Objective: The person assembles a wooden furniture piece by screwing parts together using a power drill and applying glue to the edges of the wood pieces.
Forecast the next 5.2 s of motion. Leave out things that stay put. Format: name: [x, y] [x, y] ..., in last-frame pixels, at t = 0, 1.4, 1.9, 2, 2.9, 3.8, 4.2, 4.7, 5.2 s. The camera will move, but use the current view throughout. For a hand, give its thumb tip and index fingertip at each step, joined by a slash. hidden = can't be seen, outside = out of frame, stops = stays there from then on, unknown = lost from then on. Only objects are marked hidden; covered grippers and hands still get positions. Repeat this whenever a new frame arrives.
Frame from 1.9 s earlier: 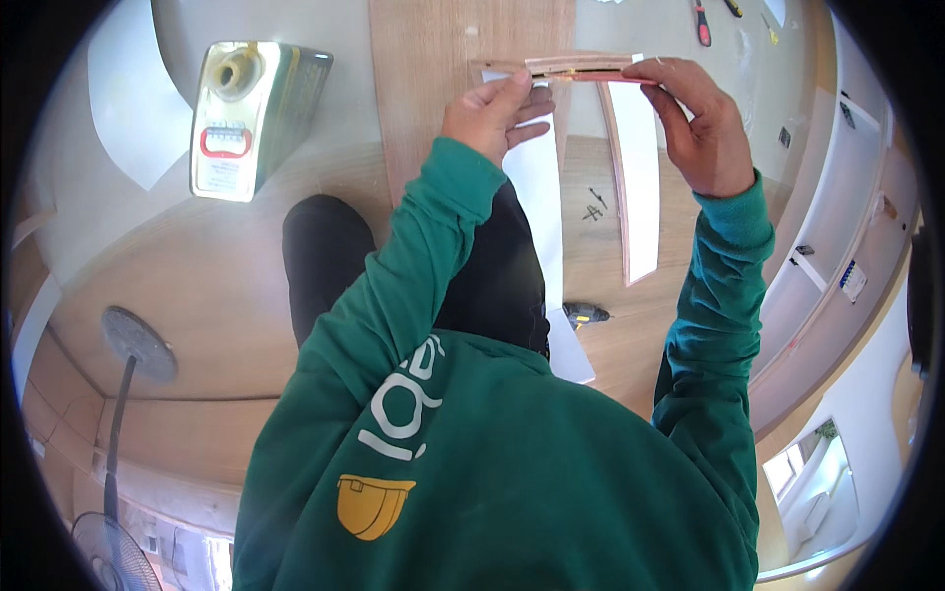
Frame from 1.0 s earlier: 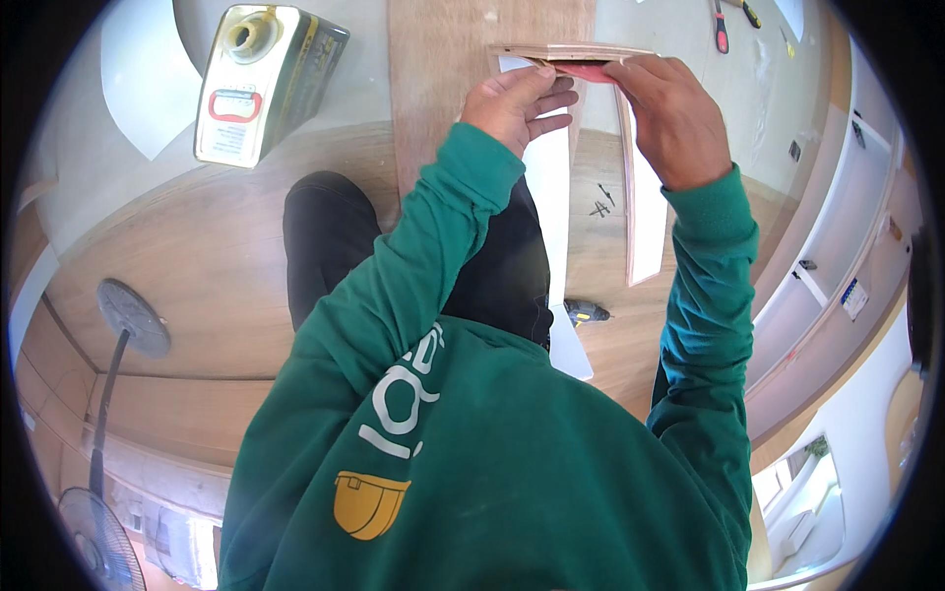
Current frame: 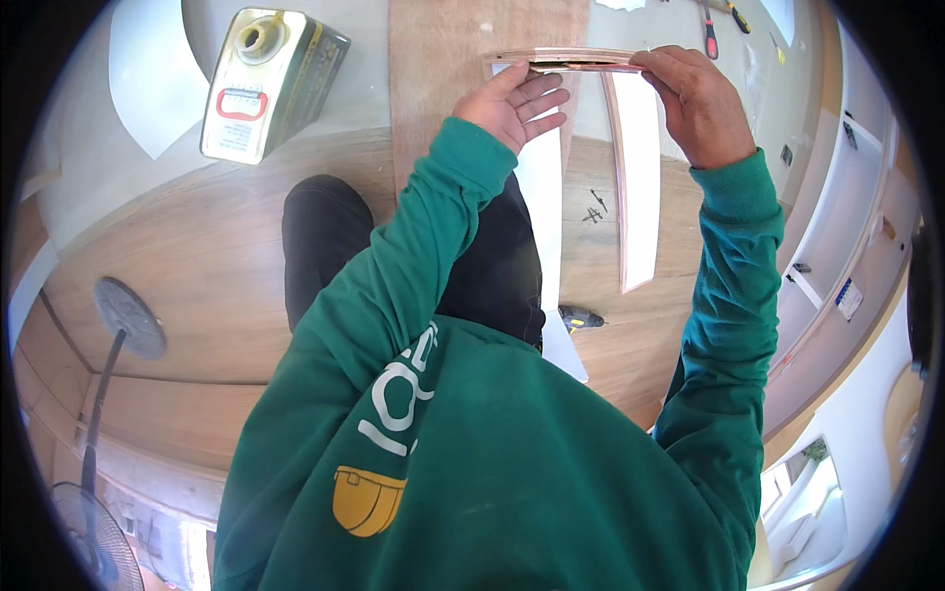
plywood assembly with white laminate: [542, 195] [549, 190] [550, 197] [550, 200] [557, 206] [550, 182] [551, 169] [550, 175] [543, 189]
red glue spreader: [605, 68] [583, 71] [598, 71] [590, 69] [567, 72] [667, 215] [682, 104] [634, 78] [605, 78]
left hand: [520, 60]/[542, 68] [522, 70]/[538, 75] [526, 70]/[539, 74] [525, 71]/[537, 74] [512, 75]/[532, 77] [490, 94]/[520, 28] [525, 101]/[560, 40] [521, 89]/[546, 50] [521, 80]/[532, 55]
right hand: [650, 73]/[636, 56] [631, 78]/[612, 68] [643, 79]/[627, 64] [637, 78]/[616, 62] [610, 77]/[589, 58] [682, 236]/[681, 220] [717, 130]/[717, 111] [673, 102]/[659, 73] [666, 101]/[643, 74]

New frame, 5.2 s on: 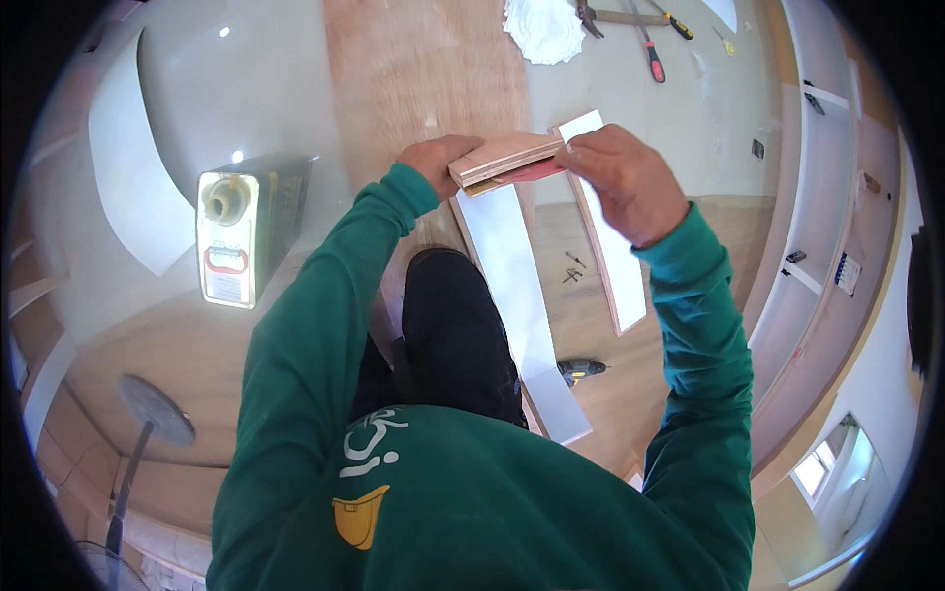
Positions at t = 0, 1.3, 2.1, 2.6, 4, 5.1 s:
plywood assembly with white laminate: [509, 273] [509, 288] [588, 155] [480, 75] [455, 129] [455, 129]
red glue spreader: [534, 171] [607, 396] [799, 159] outside [731, 402] [763, 351]
left hand: [470, 172]/[476, 142] [319, 158]/[342, 171] [373, 220]/[415, 219] [457, 282]/[490, 266] [249, 303]/[196, 288] [275, 218]/[214, 221]
right hand: [599, 175]/[569, 157] [620, 410]/[620, 390] [828, 172]/[818, 154] unknown

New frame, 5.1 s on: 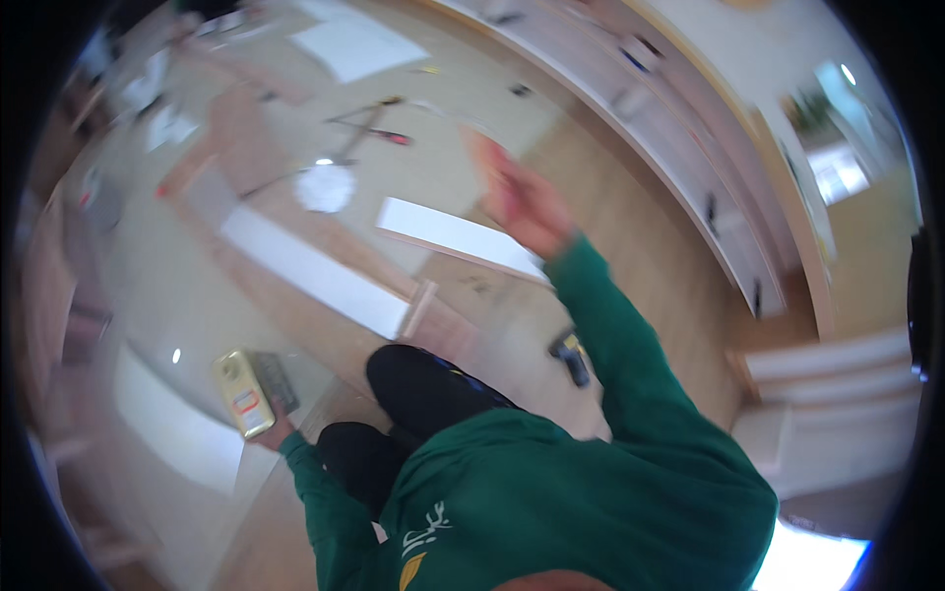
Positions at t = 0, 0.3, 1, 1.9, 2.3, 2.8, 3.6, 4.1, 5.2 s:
plywood assembly with white laminate: [310, 269] [310, 269] [310, 269] [310, 269] [310, 269] [310, 269] [310, 269] [310, 269] [362, 308]
red glue spreader: [492, 170] [541, 93] [648, 274] [361, 364] [360, 368] [353, 375] [351, 379] [337, 324] [421, 301]
gold metal glue can: [254, 390] [254, 385] [270, 374] [286, 389] [282, 392] [284, 393] [284, 405] [273, 363] [263, 386]
left hand: [275, 393]/[241, 418] [266, 394]/[238, 406] [275, 394]/[231, 383] [285, 432]/[239, 368] [285, 429]/[250, 365] [287, 429]/[254, 366] [288, 439]/[249, 385] [294, 394]/[248, 383] [408, 342]/[404, 336]
right hand: [512, 160]/[489, 148] [550, 78]/[541, 63] [660, 274]/[649, 259] [371, 351]/[357, 348] [370, 353]/[356, 351] [364, 362]/[351, 362] [360, 362]/[347, 365] [352, 305]/[333, 304] [442, 283]/[424, 286]

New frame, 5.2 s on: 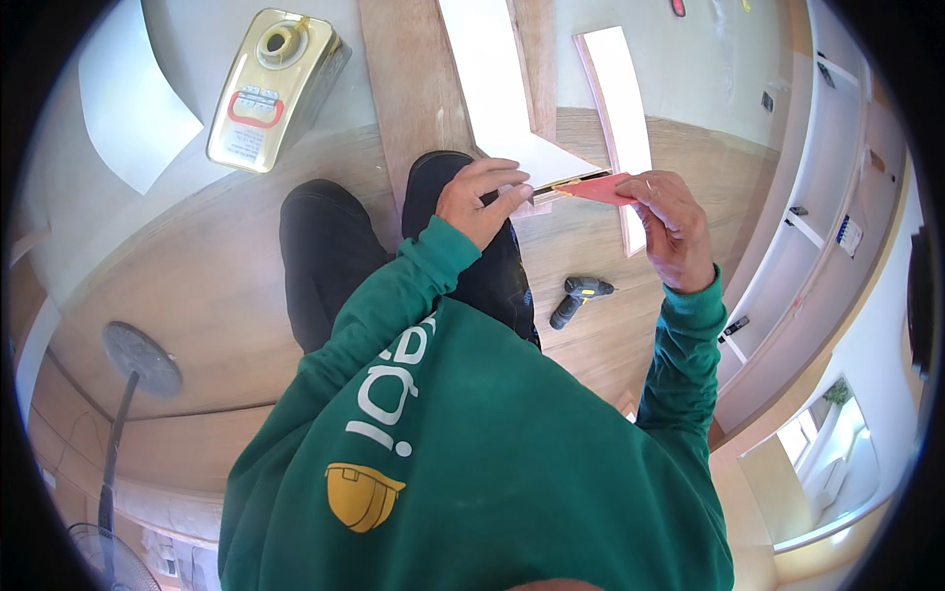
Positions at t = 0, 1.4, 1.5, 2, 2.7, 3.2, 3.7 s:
plywood assembly with white laminate: [493, 89] [497, 107] [501, 111] [498, 104] [498, 102] [502, 103] [509, 103]
red glue spreader: [598, 189] [576, 179] [567, 178] [562, 185] [615, 182] [586, 173] [598, 169]
right hand: [637, 205]/[625, 188] [613, 185]/[595, 170] [603, 186]/[584, 171] [593, 192]/[582, 182] [648, 193]/[639, 179] [617, 181]/[606, 170] [634, 178]/[617, 166]

